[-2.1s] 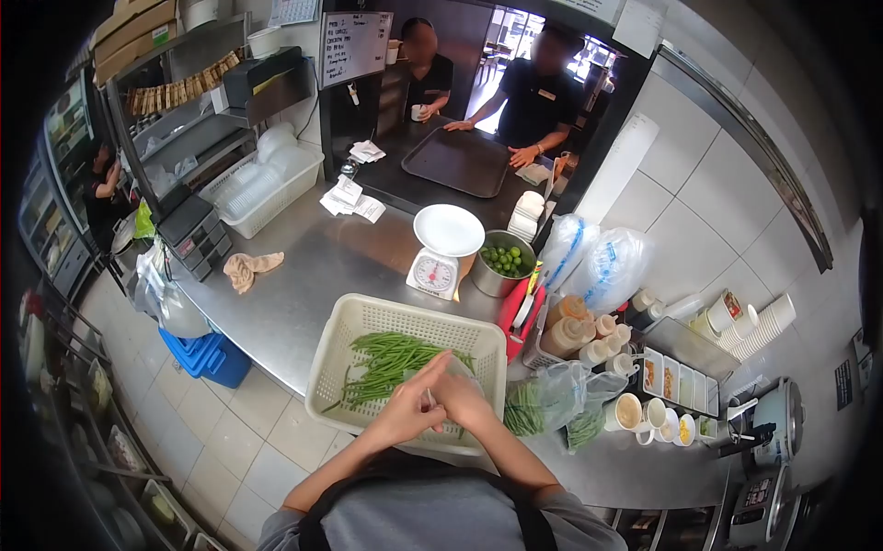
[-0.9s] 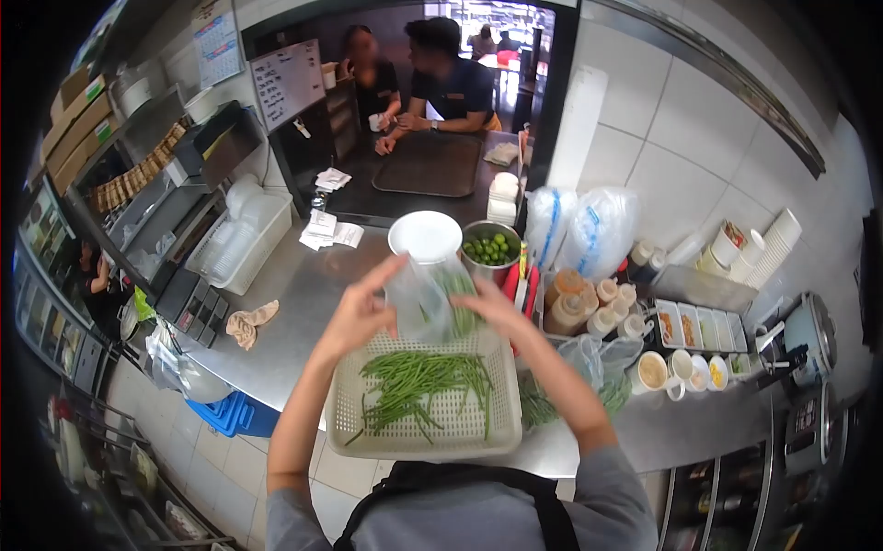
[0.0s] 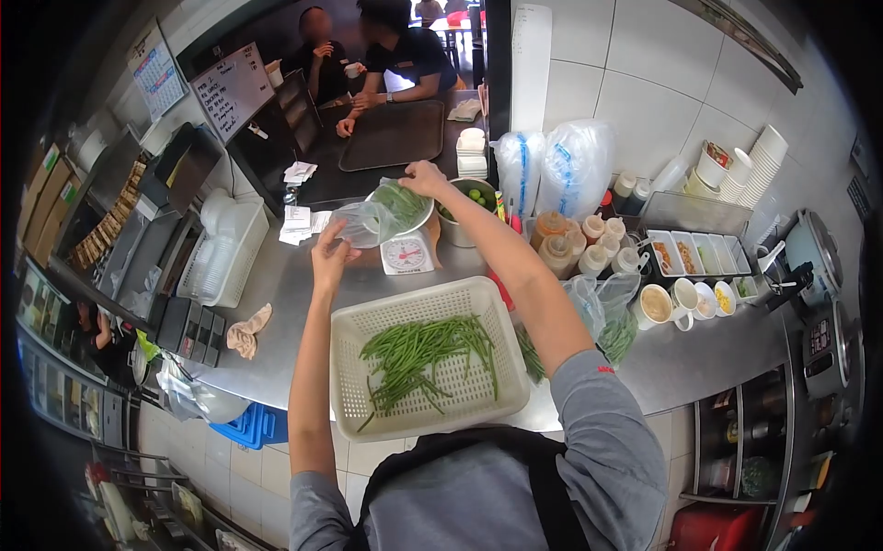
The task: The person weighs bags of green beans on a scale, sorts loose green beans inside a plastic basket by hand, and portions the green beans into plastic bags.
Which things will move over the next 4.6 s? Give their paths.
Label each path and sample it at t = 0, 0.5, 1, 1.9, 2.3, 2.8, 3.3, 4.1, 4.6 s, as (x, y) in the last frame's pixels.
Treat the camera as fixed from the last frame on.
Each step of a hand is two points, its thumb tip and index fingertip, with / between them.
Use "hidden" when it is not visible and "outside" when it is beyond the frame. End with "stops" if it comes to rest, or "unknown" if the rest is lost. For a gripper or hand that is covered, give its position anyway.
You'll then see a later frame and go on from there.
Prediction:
left hand: (348, 242)/(345, 221) (343, 291)/(346, 284) (361, 366)/(358, 359) (395, 362)/(385, 343) (397, 385)/(393, 366) (378, 370)/(369, 363) (378, 368)/(379, 362) (396, 385)/(388, 377) (395, 380)/(392, 378)
right hand: (398, 185)/(406, 174) (413, 193)/(415, 192) (434, 305)/(430, 289) (419, 377)/(405, 361) (460, 368)/(447, 358) (468, 369)/(456, 362) (467, 369)/(458, 366) (468, 367)/(460, 365) (474, 366)/(466, 364)

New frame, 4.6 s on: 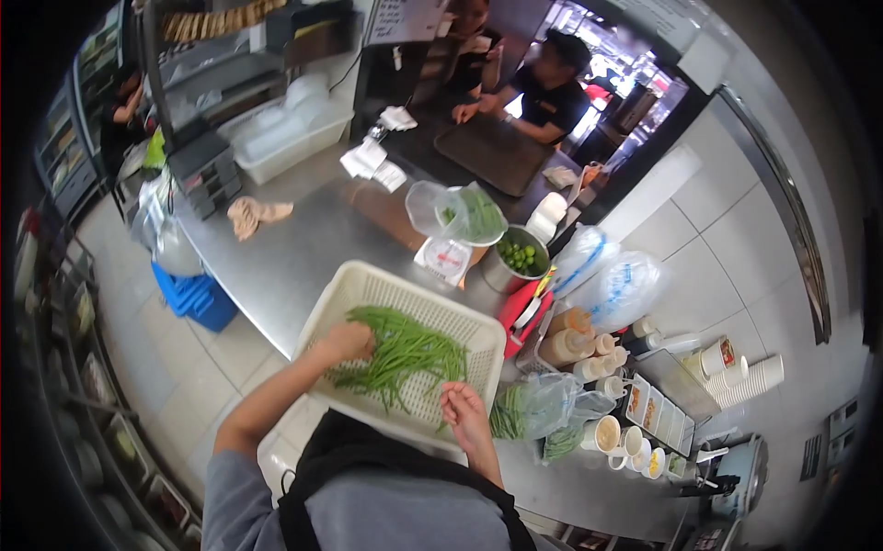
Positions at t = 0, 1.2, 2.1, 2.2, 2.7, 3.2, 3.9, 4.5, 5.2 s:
clear plastic bag of green beans: (457, 214) (457, 214) (457, 214) (457, 214) (457, 214) (459, 211) (460, 209) (427, 387) (408, 376)
left hand: (366, 356)/(364, 353) (415, 380)/(416, 370) (330, 371)/(330, 370) (327, 375)/(328, 371) (401, 374)/(396, 364) (419, 221)/(433, 210) (490, 183)/(504, 150) (419, 392)/(434, 351) (404, 395)/(426, 355)
right hand: (453, 394)/(447, 388) (441, 365)/(426, 353) (425, 371)/(419, 365) (424, 371)/(417, 365) (429, 363)/(412, 359) (429, 373)/(424, 366) (423, 379)/(425, 366) (446, 368)/(452, 363) (424, 387)/(419, 379)

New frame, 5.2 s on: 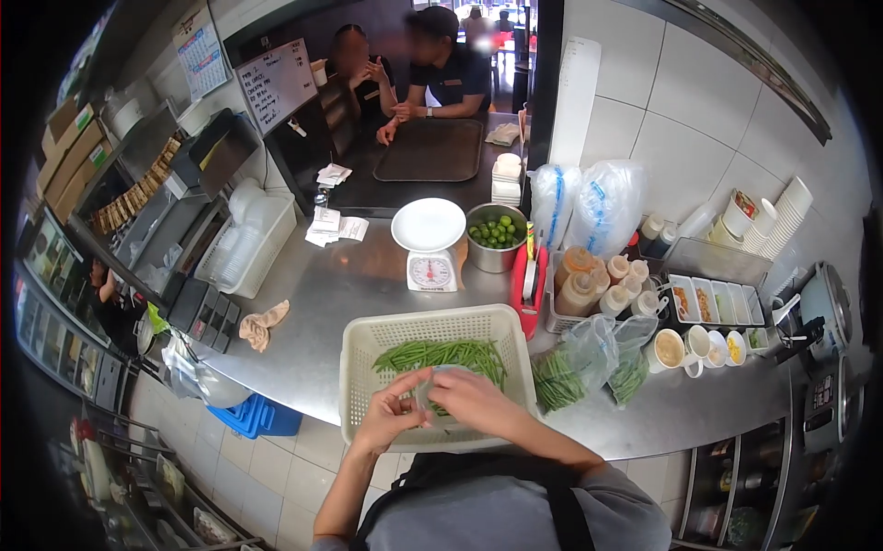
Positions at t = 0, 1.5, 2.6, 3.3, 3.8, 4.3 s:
clear plastic bag of green beans: (436, 397) (425, 193) (438, 222) stops
pile of loose green beans: (437, 362) (437, 362) (437, 362) (437, 362) (437, 362) (455, 377)
left hand: (427, 418)/(430, 374) (413, 172)/(430, 165) (363, 308)/(358, 299) (355, 311)/(353, 315) (353, 309)/(344, 301) (464, 404)/(436, 367)
right hand: (446, 402)/(440, 396) (486, 363)/(489, 351) (484, 364)/(486, 353) (482, 365)/(486, 352) (485, 355)/(486, 345) (484, 355)/(486, 347)

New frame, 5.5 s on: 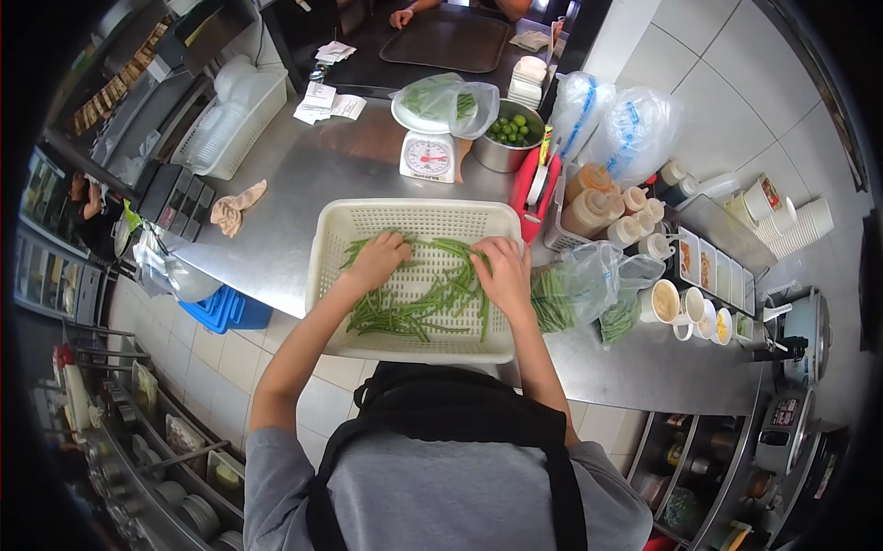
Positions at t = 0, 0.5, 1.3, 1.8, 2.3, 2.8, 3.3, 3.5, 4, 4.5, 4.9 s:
pile of loose green beans: (404, 287) (394, 277) (383, 270) (380, 274) (382, 286) (382, 285) (403, 290) (402, 293) (424, 311) (419, 306) (427, 292)
left hand: (393, 263)/(406, 256) (438, 318)/(464, 291) (455, 279)/(461, 264) (470, 265)/(474, 253) (396, 312)/(398, 297) (414, 280)/(411, 262) (418, 268)/(409, 257) (412, 249)/(399, 236) (457, 332)/(453, 297) (408, 297)/(420, 237) (415, 290)/(424, 261)
right hand: (476, 258)/(479, 251) (476, 259)/(479, 252) (475, 259)/(477, 251) (512, 235)/(519, 221) (503, 239)/(505, 226) (500, 240)/(501, 230) stops

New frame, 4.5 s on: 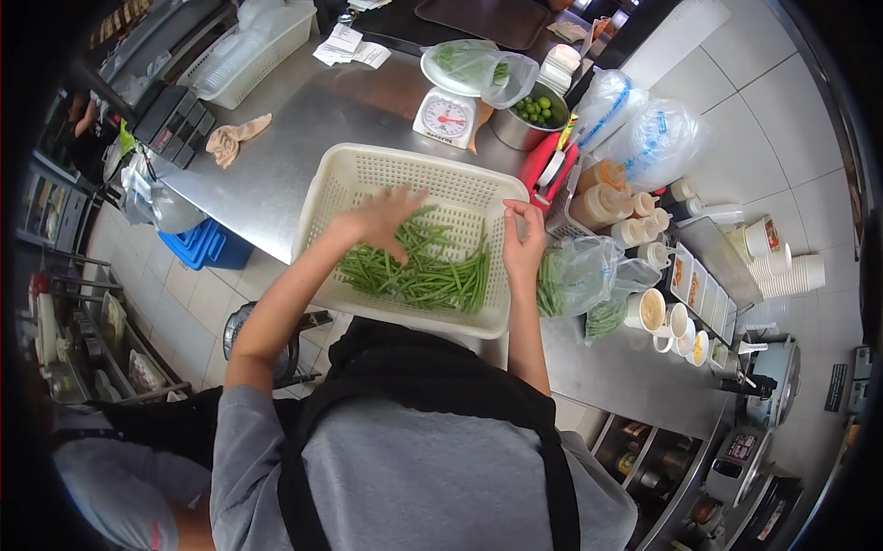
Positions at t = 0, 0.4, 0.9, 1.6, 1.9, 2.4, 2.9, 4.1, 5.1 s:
pile of loose green beans: (414, 266) (421, 254) (425, 256) (373, 238) stops
small handful of green beans: hidden hidden hidden hidden hidden hidden (469, 230) (499, 239) (488, 239)
left hand: (403, 254)/(427, 195) (409, 249)/(424, 221) (440, 259)/(458, 211) (378, 209)/(392, 181) (453, 258)/(446, 253) (462, 235)/(462, 229) (467, 226)/(466, 226) (430, 282)/(425, 276) (414, 236)/(425, 229)
right hand: (511, 213)/(509, 206) (509, 210)/(508, 204) (510, 211)/(510, 205) (510, 212)/(508, 207) (510, 213)/(509, 207) (511, 212)/(509, 207) (468, 240)/(466, 230) (498, 238)/(493, 229) (486, 238)/(489, 247)

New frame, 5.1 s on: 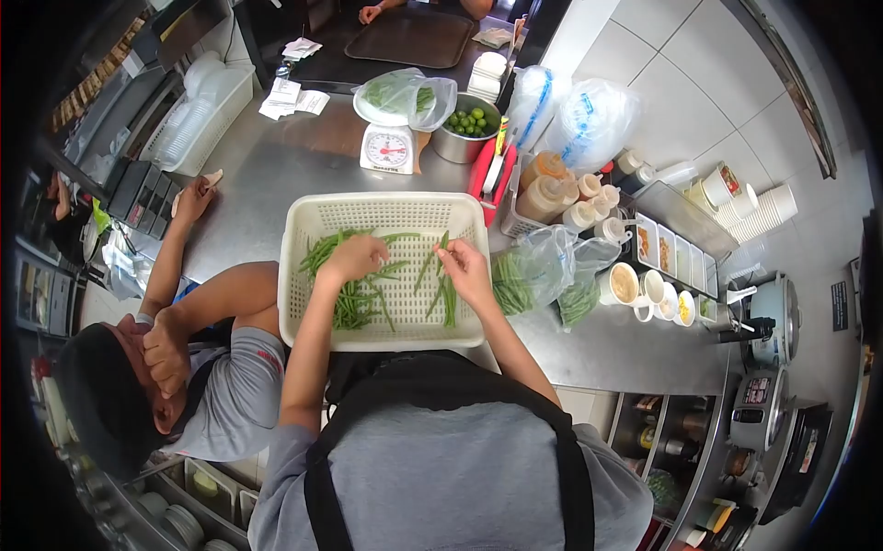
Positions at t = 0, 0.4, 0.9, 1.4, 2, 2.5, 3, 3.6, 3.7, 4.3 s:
clear plastic bag of green beans: (407, 98) (407, 98) (407, 98) (407, 98) (410, 97) (411, 54) (448, 229) (422, 104) (411, 68) (401, 97)
small handful of green beans: (441, 252) (451, 248) (454, 256) (478, 255) (472, 291) (572, 161) hidden hidden hidden hidden
left hand: (376, 264)/(385, 256) (392, 252)/(397, 251) (395, 267)/(393, 263) (472, 261)/(471, 255) (429, 127)/(428, 107) (427, 48)/(428, 15) (457, 261)/(468, 182) (434, 69)/(441, 29) (425, 32)/outside (418, 117)/(429, 76)
right hand: (439, 252)/(444, 259) (448, 250)/(438, 241) (452, 262)/(441, 253) (477, 249)/(463, 246) (474, 295)/(465, 286) (564, 160)/(554, 159) (445, 239)/(446, 234) (615, 329)/(612, 292) (618, 335)/(620, 301) (634, 336)/(637, 311)

